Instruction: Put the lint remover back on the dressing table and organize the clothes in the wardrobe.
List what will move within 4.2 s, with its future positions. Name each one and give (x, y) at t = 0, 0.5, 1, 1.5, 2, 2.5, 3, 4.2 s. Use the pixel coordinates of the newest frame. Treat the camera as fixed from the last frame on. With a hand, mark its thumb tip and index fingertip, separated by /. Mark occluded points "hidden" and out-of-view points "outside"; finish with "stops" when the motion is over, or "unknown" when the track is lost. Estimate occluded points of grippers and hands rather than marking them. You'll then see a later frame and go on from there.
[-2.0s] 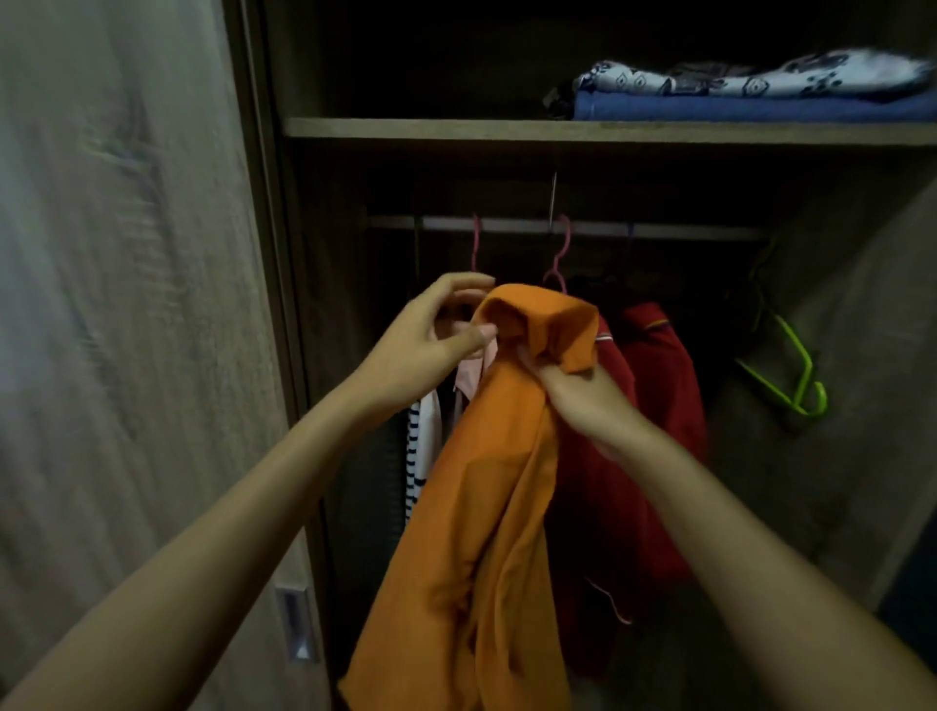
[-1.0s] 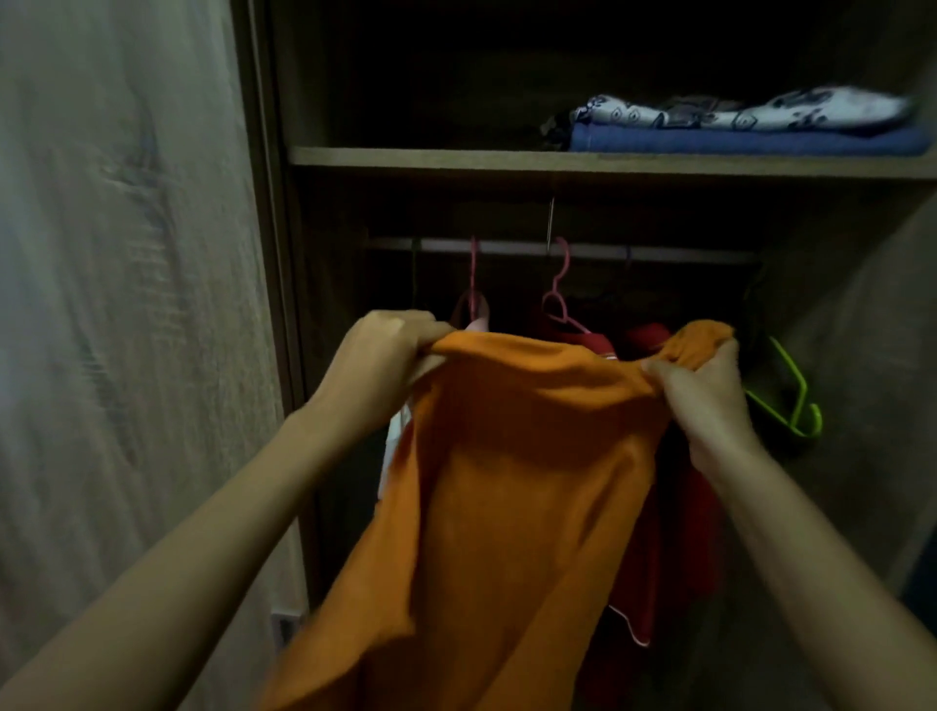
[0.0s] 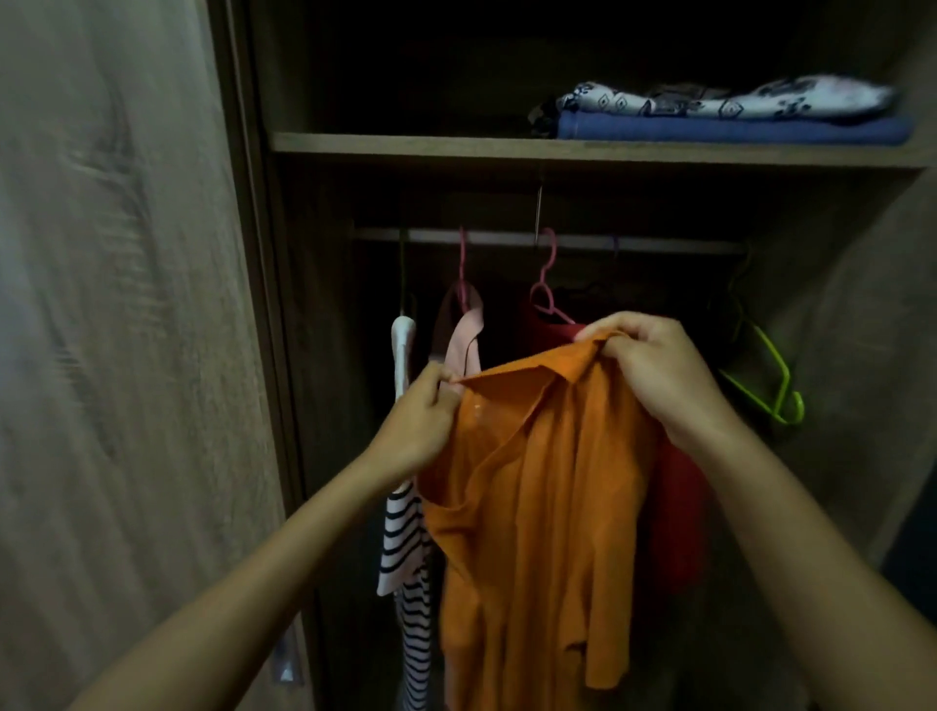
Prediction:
orange shirt: (534, 513) (505, 539) (567, 429) (600, 383) (600, 409) (577, 476) (566, 511) (545, 622)
green plastic hanger: (764, 369) (764, 369) (721, 339) (695, 320) (673, 337) (650, 319) (689, 243) (571, 394)
left hand: (462, 378)/(466, 389) (524, 414)/(517, 392) (569, 293)/(574, 321) (584, 291)/(581, 323) (568, 303)/(565, 334) (562, 326)/(560, 363) (572, 331)/(557, 373) (553, 356)/(536, 388)
right hand: (601, 340)/(572, 335) (626, 377)/(594, 378) (710, 324)/(702, 310) (702, 312)/(701, 320) (671, 287)/(667, 299) (681, 269)/(695, 279) (765, 264)/(728, 289) (549, 385)/(553, 390)

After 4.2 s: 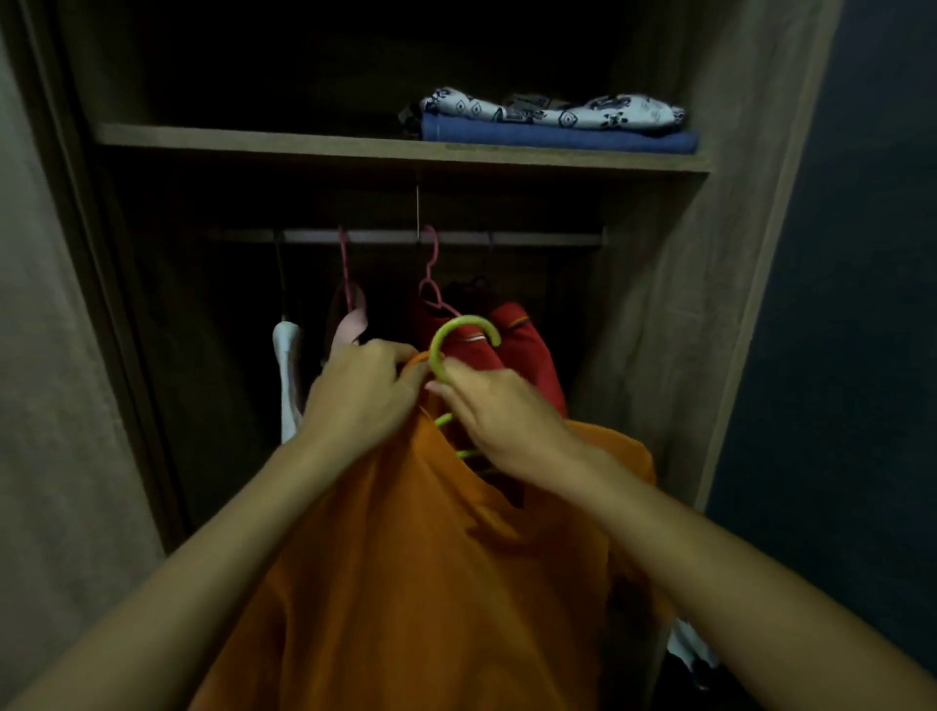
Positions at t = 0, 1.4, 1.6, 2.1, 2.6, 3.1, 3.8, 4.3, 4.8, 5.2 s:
orange shirt: (432, 586) (635, 516) (630, 477) (583, 438) (554, 467) (563, 470) stops
green plastic hanger: (451, 381) (666, 346) (640, 340) (569, 268) (550, 290) (561, 304) stops
wooden sliding wardrobe door: (59, 396) (59, 396) (59, 396) (59, 396) (59, 396) (59, 396) (59, 396) (59, 396) outside outside
left hand: (435, 348)/(424, 379) (582, 375)/(608, 356) (574, 382)/(562, 327) (528, 365)/(504, 319) (489, 379)/(499, 325) (498, 385)/(513, 326) (369, 446)/(363, 374) outside outside (92, 485)/(45, 419)
right hand: (433, 375)/(439, 380) (694, 410)/(697, 378) (664, 405)/(669, 368) (587, 322)/(587, 281) (552, 330)/(545, 322) (584, 397)/(591, 335) (432, 414)/(467, 353) (16, 544)/(60, 457) (28, 511)/(72, 436) (132, 498)/(162, 433)

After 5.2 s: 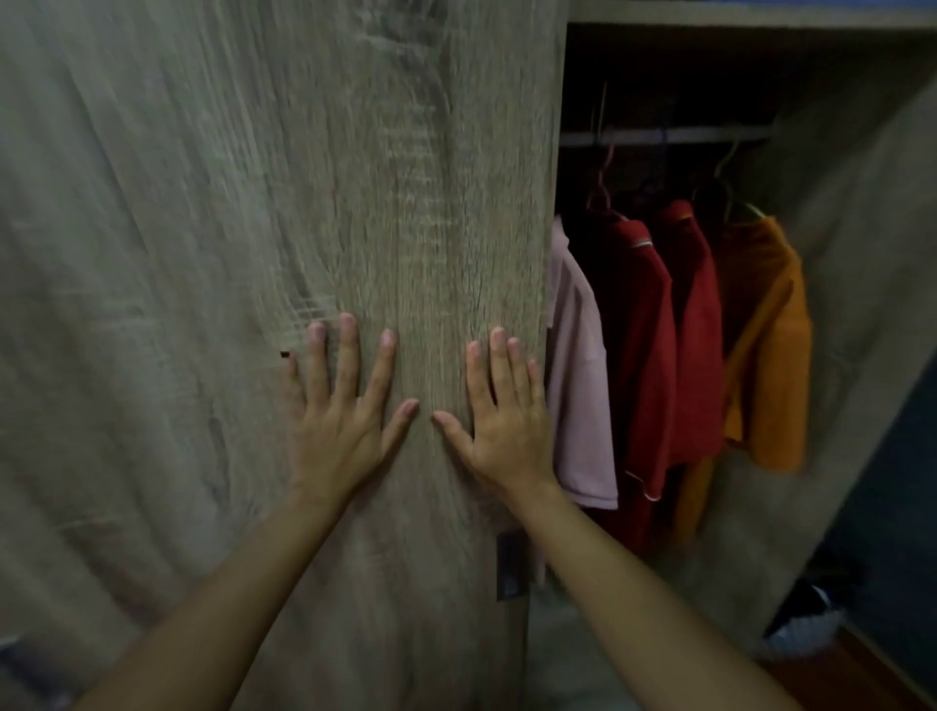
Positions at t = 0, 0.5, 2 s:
wooden sliding wardrobe door: (286, 352) (451, 317) (671, 283)
left hand: (413, 393)/(383, 328) (593, 368)/(580, 309) (837, 310)/(857, 250)
right hand: (440, 405)/(482, 337) (621, 372)/(669, 316) (825, 385)/(873, 349)

